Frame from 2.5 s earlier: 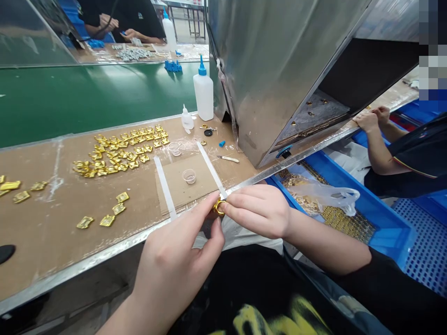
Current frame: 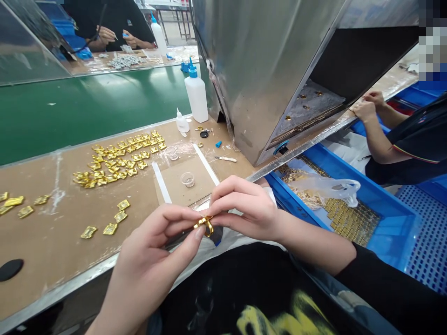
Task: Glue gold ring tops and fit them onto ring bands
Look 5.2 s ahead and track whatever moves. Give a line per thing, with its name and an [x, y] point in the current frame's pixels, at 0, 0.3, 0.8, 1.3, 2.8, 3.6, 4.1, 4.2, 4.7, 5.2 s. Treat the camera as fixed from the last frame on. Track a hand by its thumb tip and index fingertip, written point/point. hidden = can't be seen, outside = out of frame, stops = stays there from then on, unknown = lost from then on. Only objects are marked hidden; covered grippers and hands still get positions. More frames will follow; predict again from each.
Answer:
assembled gold ring with square top: [205, 224] [199, 221] [198, 237] [199, 244] [195, 236] [194, 239] [194, 237] [195, 236] [177, 229] [176, 235]
left hand: [204, 231]/[196, 220] [199, 224]/[187, 207] [196, 241]/[175, 241] [197, 250]/[157, 285] [202, 234]/[182, 223] [206, 233]/[174, 227] [205, 235]/[174, 226] [206, 232]/[175, 225] [185, 228]/[152, 221] [185, 236]/[152, 224]
right hand: [211, 226]/[207, 217] [206, 225]/[201, 216] [209, 240]/[198, 231] [210, 249]/[199, 240] [207, 241]/[194, 227] [207, 239]/[191, 228] [207, 240]/[191, 227] [205, 244]/[191, 228] [224, 182]/[215, 179] [209, 219]/[201, 209]

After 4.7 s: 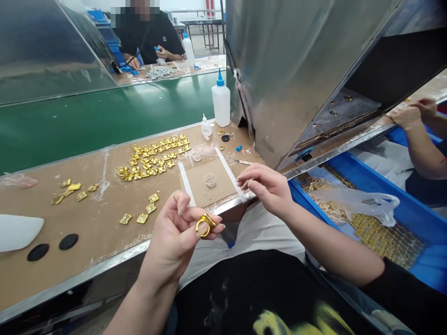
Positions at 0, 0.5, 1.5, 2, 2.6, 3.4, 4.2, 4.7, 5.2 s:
assembled gold ring with square top: [205, 225] [205, 230] [213, 231] [222, 205] [213, 215] [209, 215] [201, 241] [211, 244] [218, 235]
left hand: [214, 224]/[183, 215] [216, 231]/[183, 217] [221, 229]/[195, 214] [210, 217]/[209, 210] [206, 217]/[212, 213] [206, 221]/[205, 217] [195, 239]/[161, 274] [200, 243]/[177, 276] [210, 236]/[171, 283]
right hand: [248, 185]/[239, 182] [236, 218]/[228, 209] [219, 246]/[207, 227] [225, 204]/[215, 206] [215, 217]/[207, 218] [213, 222]/[207, 214] [206, 271]/[203, 230] [210, 271]/[207, 242] [217, 256]/[214, 228]

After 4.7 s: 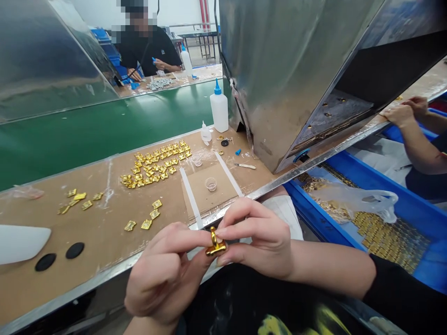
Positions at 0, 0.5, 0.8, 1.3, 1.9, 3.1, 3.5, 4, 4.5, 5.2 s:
assembled gold ring with square top: [215, 244] [223, 235] [228, 234] [231, 234] [197, 256] [170, 290] [168, 276] [219, 247] [232, 230] [183, 170]
left hand: [204, 243]/[183, 276] [214, 237]/[178, 283] [219, 235]/[193, 274] [223, 235]/[214, 261] [215, 269]/[173, 246] outside/[144, 259] [171, 319]/[144, 256] [221, 249]/[190, 264] [220, 233]/[218, 236] [180, 174]/[178, 178]
right hand: [214, 269]/[211, 241] [221, 254]/[217, 227] [226, 254]/[228, 231] [229, 247]/[230, 234] [227, 280]/[224, 242] [225, 274]/[223, 247] [227, 269]/[224, 247] [222, 277]/[216, 242] [239, 245]/[221, 232] [229, 230]/[228, 233]

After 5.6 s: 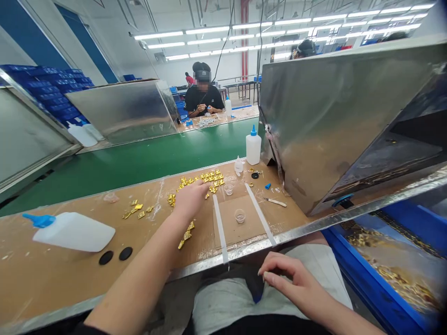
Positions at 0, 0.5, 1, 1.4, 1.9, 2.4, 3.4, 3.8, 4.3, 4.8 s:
square gold ring top: [191, 225] [190, 226] [199, 202] [215, 190] [221, 198] [221, 197] [225, 199] stops
thin glue applicator stick: [264, 278] [262, 222] [230, 184] [229, 189] [231, 188] [230, 188] [229, 193] [229, 194] [231, 187] [229, 192]
left hand: [209, 192]/[206, 191] [187, 229]/[184, 230] [204, 205]/[201, 209] [220, 190]/[220, 188] [226, 199]/[224, 196] [226, 198]/[222, 196] [231, 201]/[227, 199] stops
right hand: [263, 274]/[261, 281] [262, 219]/[265, 230] [230, 183]/[239, 190] [230, 189]/[238, 195] [231, 188]/[239, 193] [232, 189]/[239, 193] [233, 192]/[241, 194] [233, 192]/[241, 194] [232, 187]/[240, 192] [234, 188]/[243, 191]

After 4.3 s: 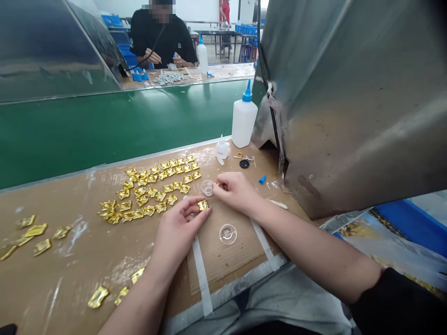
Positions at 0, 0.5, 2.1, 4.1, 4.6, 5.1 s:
thin glue applicator stick: [212, 185] [210, 197] [214, 185] hidden hidden hidden

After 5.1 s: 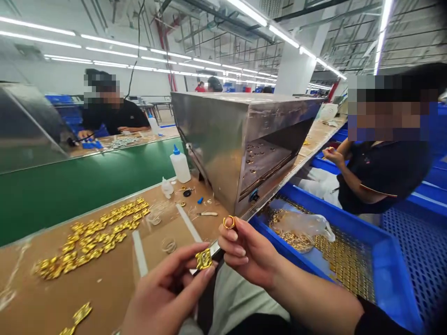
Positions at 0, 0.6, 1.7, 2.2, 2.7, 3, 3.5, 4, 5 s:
square gold ring top: hidden [195, 257] [197, 254] [196, 255] [193, 259] [193, 268] [185, 275] [190, 278] [192, 279]
gold ring band: [229, 222] [208, 222] [208, 220] [207, 221] [218, 231] [214, 234] [207, 255] [199, 267] [196, 280]
right hand: [237, 218]/[229, 225] [216, 222]/[206, 224] [223, 217]/[202, 218] [227, 215]/[204, 221] [224, 219]/[218, 234] [215, 231]/[218, 241] [210, 257]/[214, 261] [203, 276]/[204, 282] [195, 293]/[202, 294]

